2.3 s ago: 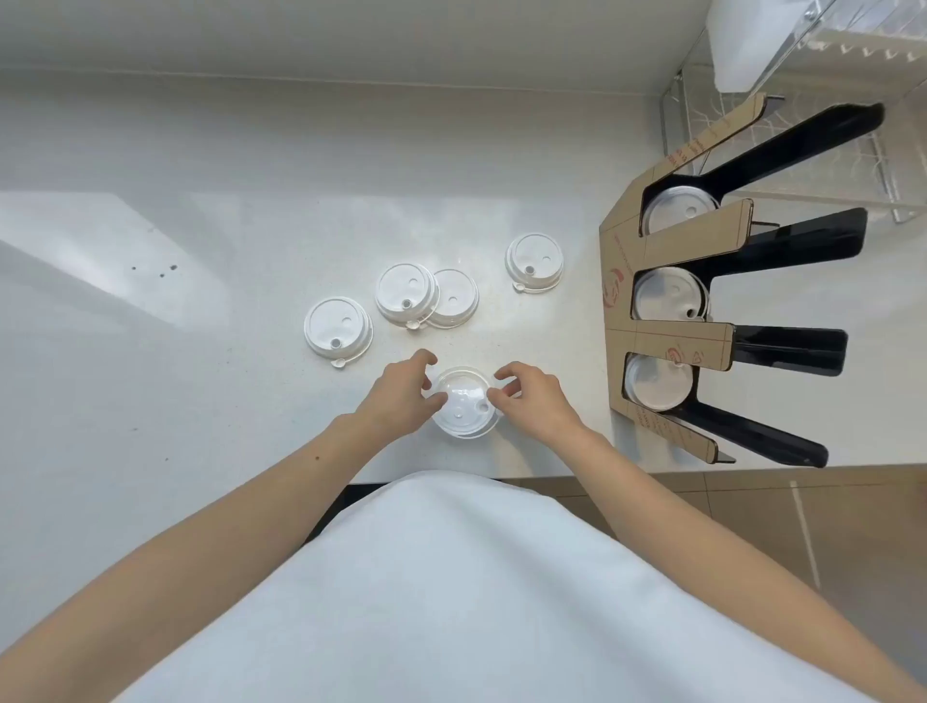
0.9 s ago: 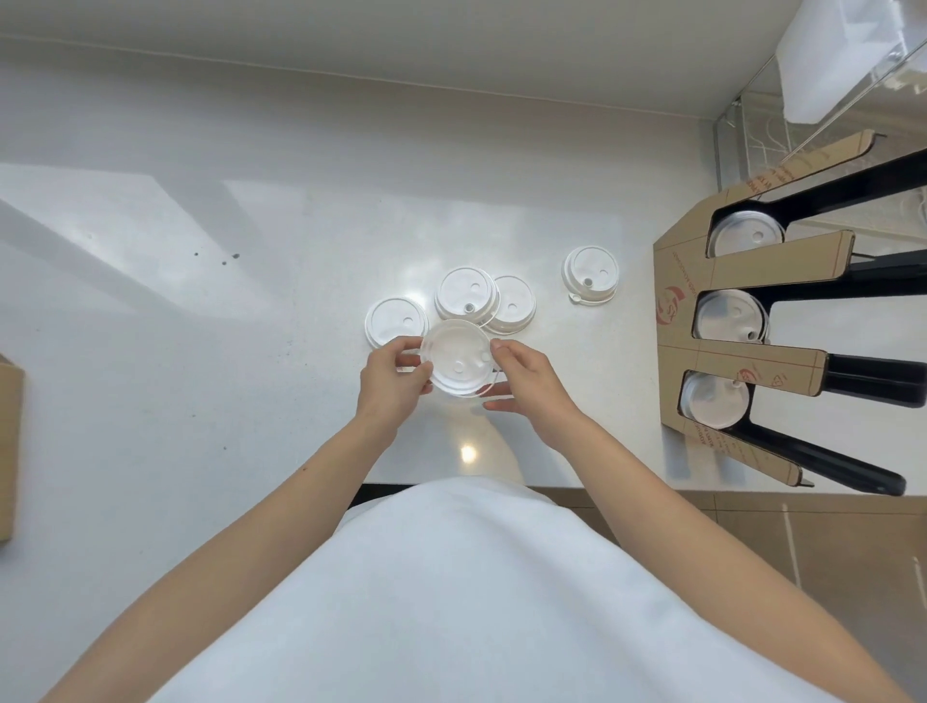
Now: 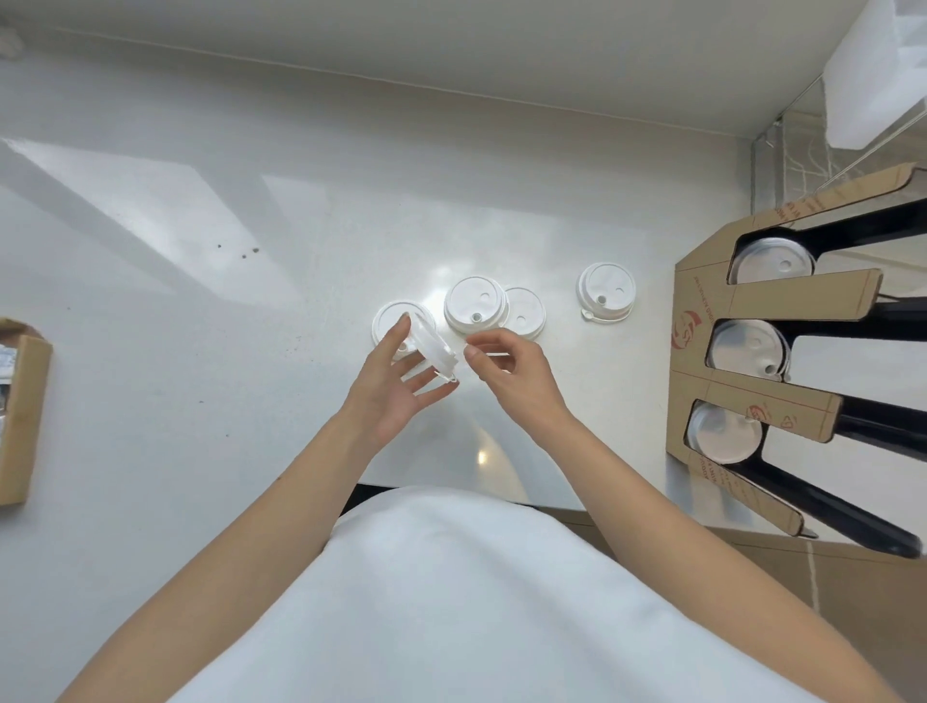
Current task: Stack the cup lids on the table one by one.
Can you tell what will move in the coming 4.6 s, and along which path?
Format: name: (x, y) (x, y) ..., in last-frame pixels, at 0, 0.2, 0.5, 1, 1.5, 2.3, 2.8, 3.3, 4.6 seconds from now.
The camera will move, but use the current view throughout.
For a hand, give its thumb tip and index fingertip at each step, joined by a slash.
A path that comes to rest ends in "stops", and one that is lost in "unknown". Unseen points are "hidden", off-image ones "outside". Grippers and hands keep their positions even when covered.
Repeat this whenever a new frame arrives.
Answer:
white plastic cup lid: (432, 345) (431, 342) (426, 338) (409, 331) (398, 323) (414, 315) (409, 315) hidden hidden
white plastic cup lid: (475, 304) (475, 304) (475, 304) (477, 305) (474, 298) (444, 312) (435, 311) (433, 309) (362, 323)
left hand: (417, 321)/(431, 329) (414, 321)/(433, 326) (405, 323)/(432, 322) (400, 325)/(411, 316) (380, 313)/(390, 310) (406, 310)/(414, 305) (403, 308)/(409, 300) (398, 311)/(406, 296) (331, 329)/(330, 324)
right hand: (473, 346)/(471, 341) (497, 339)/(494, 324) (498, 320)/(508, 284) (476, 328)/(487, 268) (468, 323)/(487, 270) (431, 347)/(459, 280) (430, 333)/(452, 282) (461, 307)/(464, 287) (422, 327)/(435, 294)

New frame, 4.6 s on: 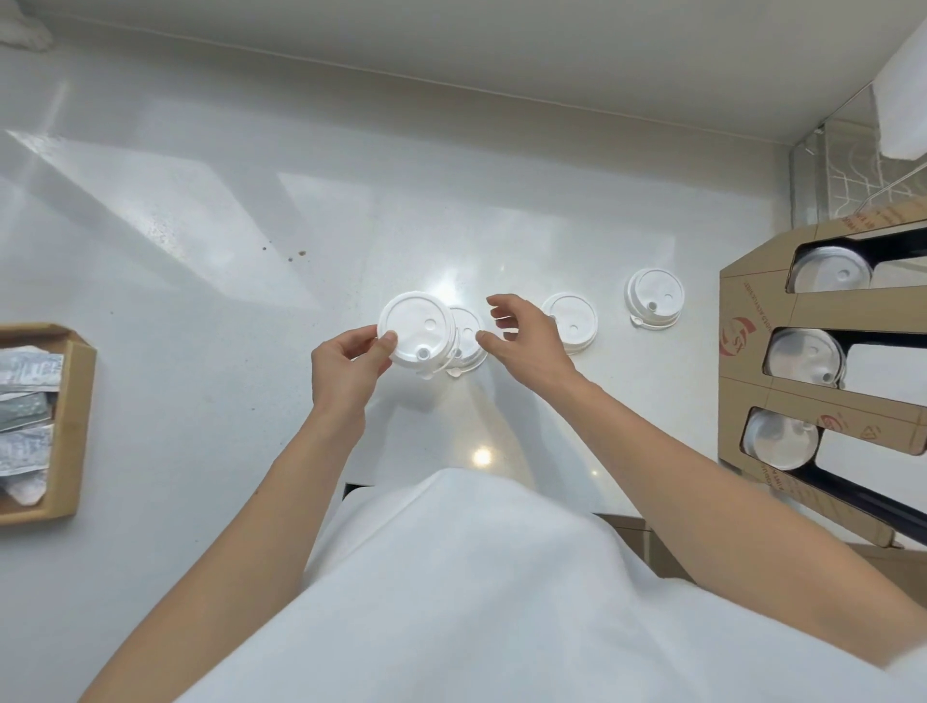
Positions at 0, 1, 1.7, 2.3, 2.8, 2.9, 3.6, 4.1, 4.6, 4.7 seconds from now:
white plastic cup lid: (417, 330) (388, 331) (431, 326) hidden hidden hidden hidden hidden hidden hidden
left hand: (390, 337)/(386, 332) (363, 338)/(355, 337) (415, 332)/(408, 326) (415, 320)/(424, 319) (430, 322)/(424, 320) (430, 325)/(427, 321) (433, 330)/(431, 320) (443, 328)/(437, 321) (452, 335)/(441, 323) (451, 337)/(440, 325)
right hand: (479, 335)/(489, 301) (463, 358)/(482, 306) (465, 360)/(479, 293) (474, 366)/(484, 296) (494, 348)/(483, 297) (495, 331)/(484, 297) (497, 329)/(503, 309) (500, 334)/(509, 313) (529, 320)/(540, 297) (540, 318)/(556, 292)

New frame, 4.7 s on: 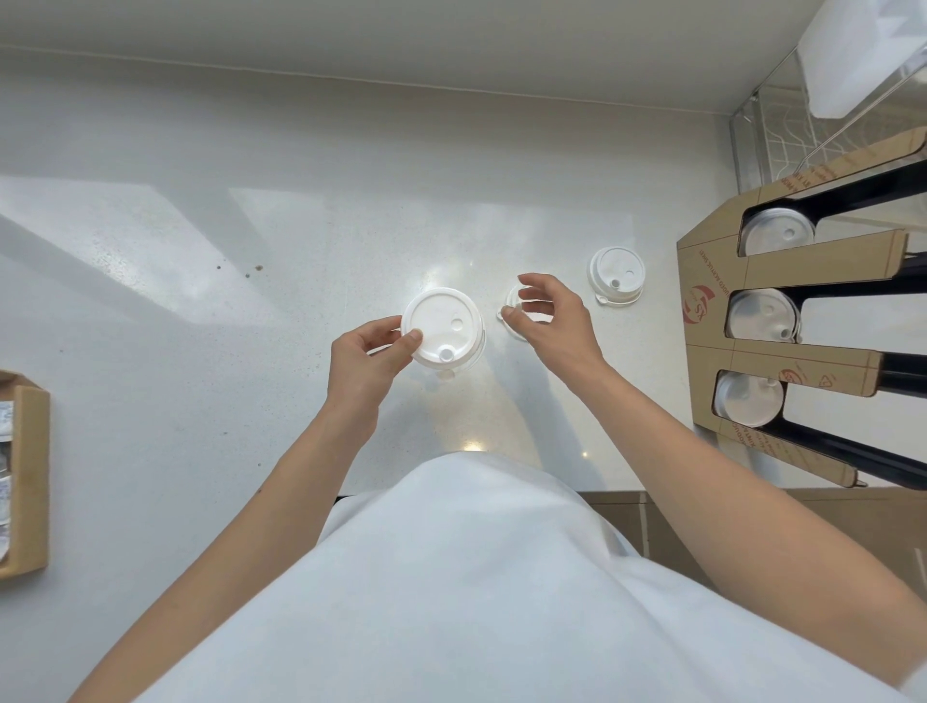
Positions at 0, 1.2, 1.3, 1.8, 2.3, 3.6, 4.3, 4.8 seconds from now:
white plastic cup lid: (443, 326) (434, 324) (432, 322) (423, 321) (429, 318) hidden hidden hidden
white plastic cup lid: (526, 312) (526, 306) (523, 304) (497, 300) (480, 310) (462, 326) (462, 318) (459, 311)
left hand: (419, 335)/(407, 324) (409, 333)/(402, 323) (406, 332)/(399, 323) (397, 330)/(391, 321) (409, 326)/(404, 318) (421, 326)/(418, 311) (428, 321)/(421, 311) (421, 315)/(418, 308)
right hand: (506, 307)/(519, 279) (517, 328)/(547, 279) (510, 326)/(543, 277) (490, 334)/(505, 273) (478, 351)/(481, 273) (482, 316)/(474, 293) (479, 303)/(489, 291) (483, 313)/(491, 289)

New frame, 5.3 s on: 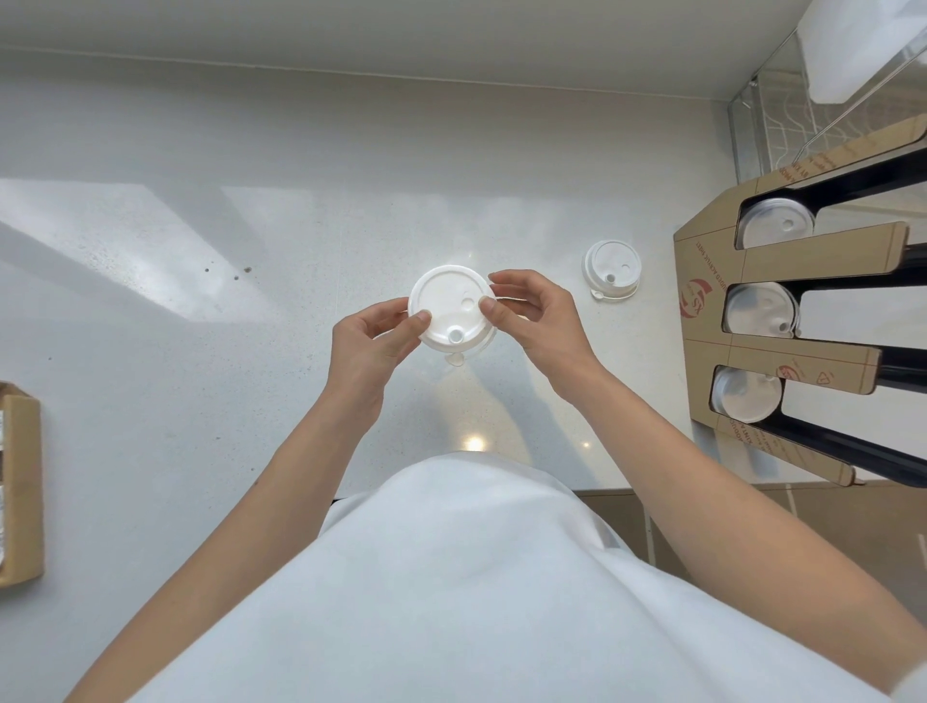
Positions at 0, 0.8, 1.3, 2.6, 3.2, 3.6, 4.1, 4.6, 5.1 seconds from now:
white plastic cup lid: (613, 267) (610, 264) (610, 268) (488, 290) (472, 302) (471, 302) (468, 298) stops
left hand: (424, 315)/(416, 303) (431, 309)/(423, 300) (435, 308)/(428, 299) (428, 307)/(420, 297) (435, 316)/(422, 304) (428, 301)/(432, 307) (433, 306)/(431, 302) (427, 303)/(429, 301) (421, 291)/(422, 288)
right hand: (485, 300)/(492, 279) (584, 282)/(616, 243) (601, 288)/(624, 253) (482, 335)/(495, 261) (497, 304)/(487, 268) (494, 302)/(491, 272) (491, 297)/(495, 270) (485, 311)/(496, 272) (483, 319)/(491, 272)

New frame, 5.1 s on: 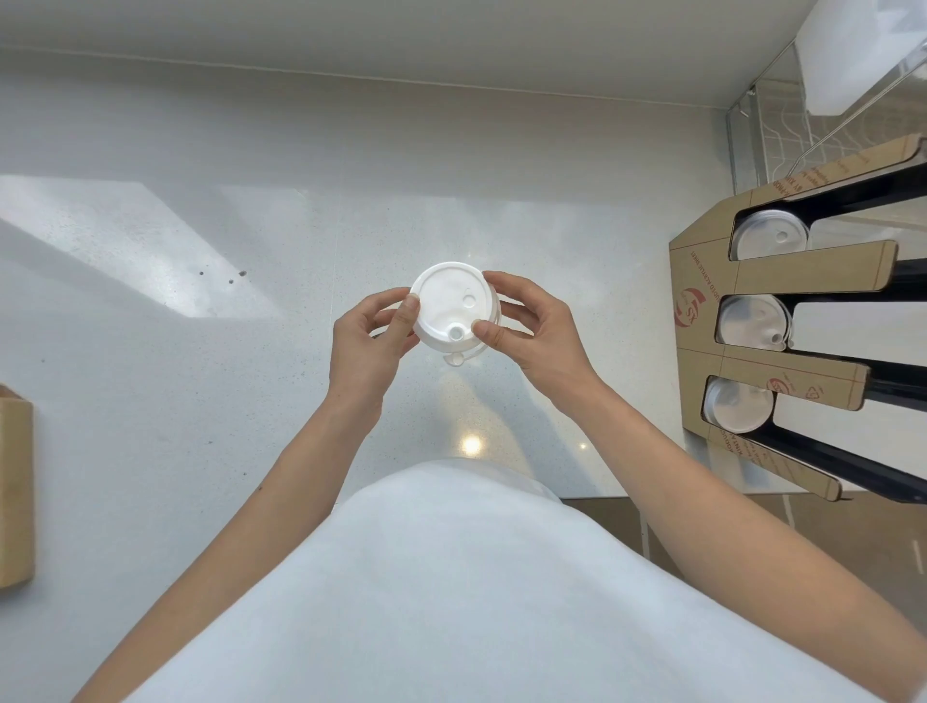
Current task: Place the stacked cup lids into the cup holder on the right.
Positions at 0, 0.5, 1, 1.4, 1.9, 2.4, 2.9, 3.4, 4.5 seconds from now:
white plastic cup lid: (453, 304) (486, 293) (594, 330) (849, 425) outside (876, 443) (805, 424) (767, 411) (754, 408)
left hand: (412, 298)/(414, 295) (447, 291)/(451, 278) (550, 320)/(555, 303) (821, 426)/(795, 388) outside/(902, 447) (850, 455)/(833, 427) (792, 434)/(763, 404) (753, 420)/(728, 397) (739, 414)/(714, 389)
right hand: (474, 327)/(483, 280) (510, 323)/(527, 281) (618, 365)/(641, 321) (874, 468)/(904, 412) outside (905, 468)/(915, 426) (844, 437)/(833, 412) (794, 426)/(788, 403) (786, 416)/(779, 398)

